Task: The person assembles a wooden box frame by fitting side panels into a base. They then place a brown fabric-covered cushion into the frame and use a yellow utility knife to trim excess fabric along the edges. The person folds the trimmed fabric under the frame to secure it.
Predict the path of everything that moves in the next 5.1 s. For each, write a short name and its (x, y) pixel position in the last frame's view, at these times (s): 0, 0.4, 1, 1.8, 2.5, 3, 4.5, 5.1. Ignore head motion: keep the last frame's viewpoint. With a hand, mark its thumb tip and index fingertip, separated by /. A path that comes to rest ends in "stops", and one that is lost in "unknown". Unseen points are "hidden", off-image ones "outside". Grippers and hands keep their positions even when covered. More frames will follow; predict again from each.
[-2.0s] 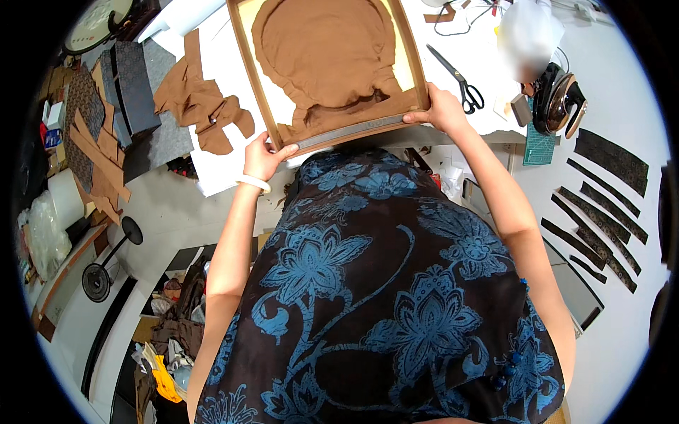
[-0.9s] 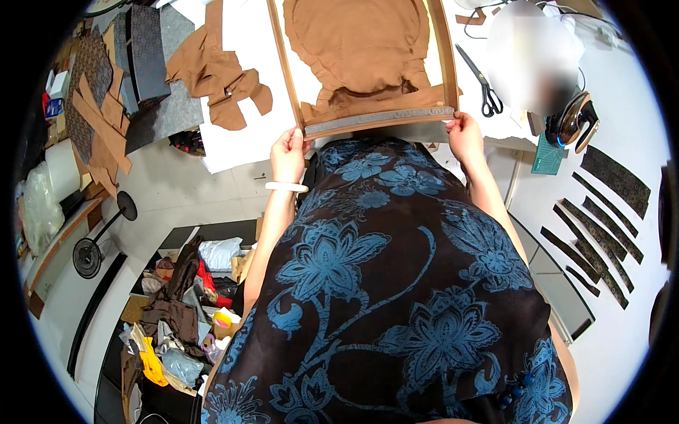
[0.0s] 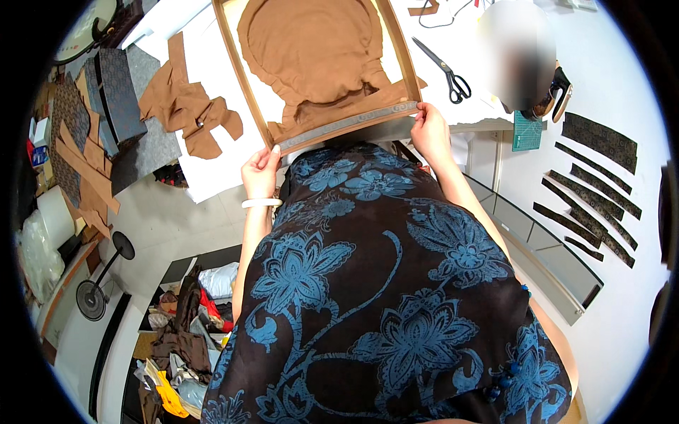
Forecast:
brown box frame with yellow foam insert: (315, 55) (315, 55) (314, 50) (313, 67) (308, 77) (309, 82) (325, 110) (309, 105)
brown fabric lining: (314, 51) (314, 49) (313, 46) (311, 62) (310, 72) (314, 78) (326, 107) (307, 95)
left hand: (277, 148)/(272, 148) (274, 143)/(256, 134) (261, 129)/(247, 139) (215, 123)/(213, 117) (249, 144)/(213, 139) (236, 132)/(202, 124) (283, 166)/(273, 172) (278, 182)/(278, 183)
right hand: (421, 114)/(420, 107) (420, 95)/(418, 91) (407, 52)/(416, 52) (366, 116)/(372, 106) (420, 31)/(423, 33) (387, 80)/(383, 68) (410, 106)/(414, 93) (284, 141)/(279, 144)

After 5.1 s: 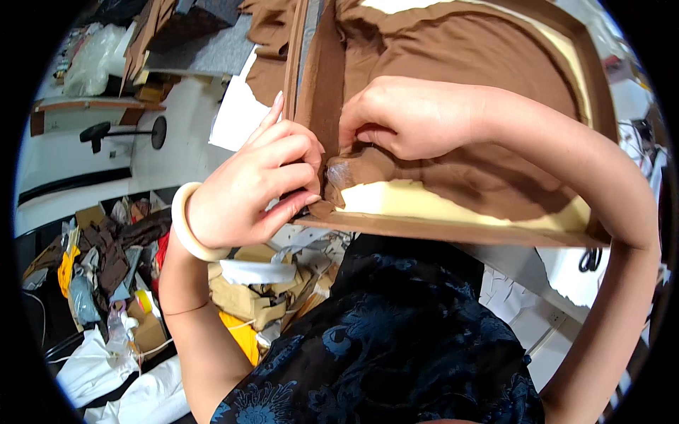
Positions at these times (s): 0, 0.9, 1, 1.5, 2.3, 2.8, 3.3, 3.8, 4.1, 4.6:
brown box frame with yellow foam insert: (451, 111) (427, 124) (428, 125) (427, 122) (428, 117) (428, 117) (435, 118) (447, 116) stops
brown fabric lining: (456, 95) (430, 106) (431, 107) (430, 107) (432, 103) (432, 105) (439, 104) (451, 102) stops
left hand: (303, 198)/(302, 198) (303, 196)/(303, 192) (302, 197)/(303, 193) (295, 207)/(306, 197) (292, 204)/(302, 195) (296, 204)/(300, 198) (323, 200)/(315, 187) (306, 190)/(300, 186) stops
right hand: (365, 142)/(355, 143) (340, 191)/(335, 185) (338, 191)/(336, 186) (339, 169)/(342, 161) (335, 186)/(336, 174) (335, 165)/(343, 156) (331, 144)/(348, 146) (329, 172)/(323, 157) (326, 165)/(324, 154) (325, 160)/(329, 152)

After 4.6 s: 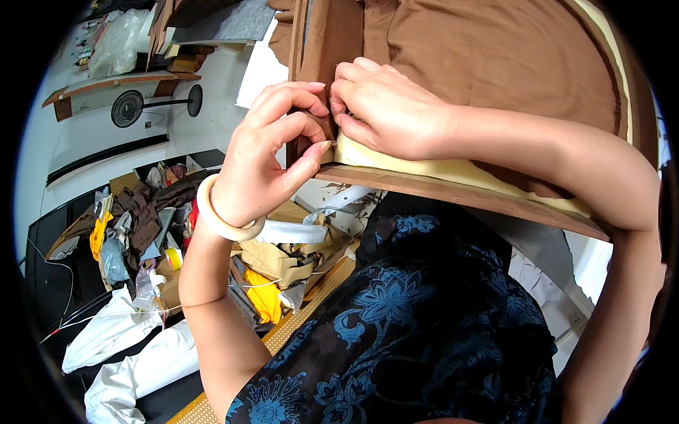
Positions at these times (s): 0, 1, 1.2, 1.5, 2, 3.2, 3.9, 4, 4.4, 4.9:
brown box frame with yellow foam insert: (472, 79) (470, 79) (470, 79) (470, 80) (470, 74) (476, 64) (476, 59) (476, 60) (479, 61) (479, 67)
brown fabric lining: (477, 66) (475, 64) (475, 64) (475, 65) (475, 59) (481, 52) (481, 50) (481, 50) (482, 51) (485, 62)
left hand: (318, 146)/(311, 143) (318, 155)/(308, 151) (316, 148)/(307, 145) (317, 138)/(309, 133) (313, 140)/(330, 92) (309, 111)/(306, 108) (310, 110)/(306, 107) (310, 111)/(308, 103) (325, 143)/(341, 131) (325, 136)/(330, 130)
right hand: (345, 118)/(349, 110) (345, 93)/(351, 86) (348, 109)/(345, 94) (348, 114)/(351, 106) (347, 79)/(356, 85) (362, 106)/(379, 109) (381, 135)/(373, 131) (385, 139)/(371, 135) (390, 115)/(357, 115) (365, 135)/(369, 125)

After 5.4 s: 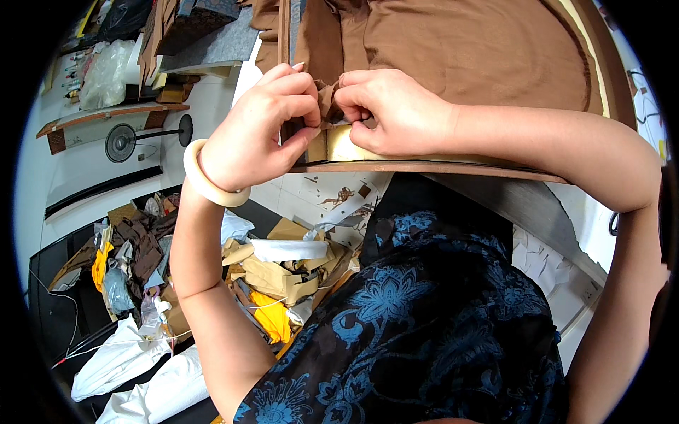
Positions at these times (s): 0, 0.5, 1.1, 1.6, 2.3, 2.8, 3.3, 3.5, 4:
brown fabric lining: (458, 58) (457, 56) (458, 51) (455, 50) (455, 45) (464, 60) stops
left hand: (309, 133)/(306, 124) (304, 125)/(300, 119) (302, 131)/(302, 122) (293, 131)/(305, 122) (323, 134)/(313, 123) (269, 176)/(263, 167) (380, 238)/(388, 243) (373, 216)/(379, 222) (364, 179)/(370, 185)
right hand: (360, 128)/(366, 119) (349, 124)/(358, 112) (360, 111)/(352, 106) (366, 140)/(343, 132) (385, 134)/(353, 127) (626, 279)/(620, 246) (529, 267)/(528, 272) (523, 250)/(525, 257) (536, 237)/(538, 239)

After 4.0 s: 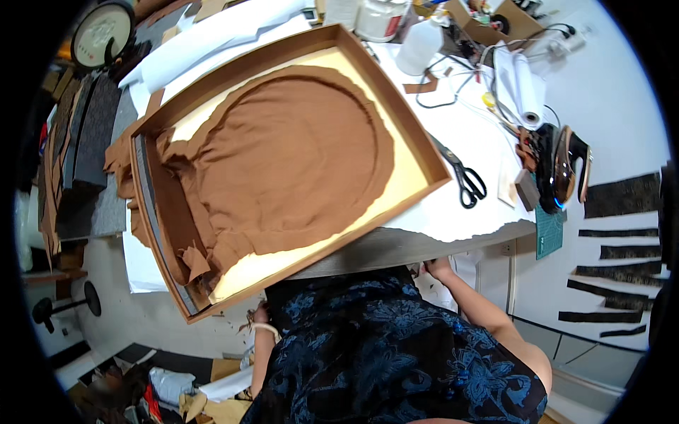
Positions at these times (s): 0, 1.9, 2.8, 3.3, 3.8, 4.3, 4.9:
brown box frame with yellow foam insert: (284, 167) (279, 183) (280, 202) (277, 207) stops
brown fabric lining: (286, 164) (282, 180) (286, 203) (284, 209) (287, 209) (282, 210) (282, 213)
yellow-handled mini iron: hidden (262, 48) (196, 225) (196, 231) (202, 237) (208, 241) (201, 239)
left hand: (261, 298)/(269, 300) (189, 285)/(180, 267) (183, 281)/(174, 265) (188, 276)/(174, 270) (191, 285)/(185, 279) (185, 287)/(179, 277) (187, 290)/(181, 278)
right hand: (423, 256)/(427, 256) (282, 24)/(277, 19) (199, 210)/(219, 190) (203, 219)/(227, 193) (210, 224)/(232, 199) (213, 227)/(232, 207) (205, 224)/(222, 206)

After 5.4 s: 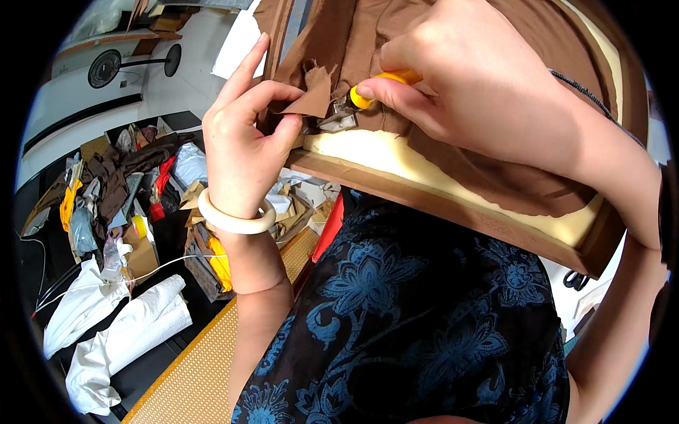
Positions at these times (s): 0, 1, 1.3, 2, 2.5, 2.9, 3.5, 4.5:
brown box frame with yellow foam insert: (451, 101) (451, 97) (450, 99) (449, 99) (453, 96) (459, 88) stops
brown fabric lining: (454, 106) (451, 101) (450, 101) (452, 94) (453, 79) (460, 75) stops
yellow-handled mini iron: (364, 94) (370, 76) (365, 94) (376, 107) (394, 122) (417, 139) (466, 166) (474, 132)
right hand: (391, 92)/(444, 90) (390, 67)/(451, 78) (394, 88)/(454, 97) (395, 109)/(439, 96) (422, 137)/(441, 118) (448, 143)/(458, 127) (499, 187)/(512, 168) (504, 143)/(516, 132)

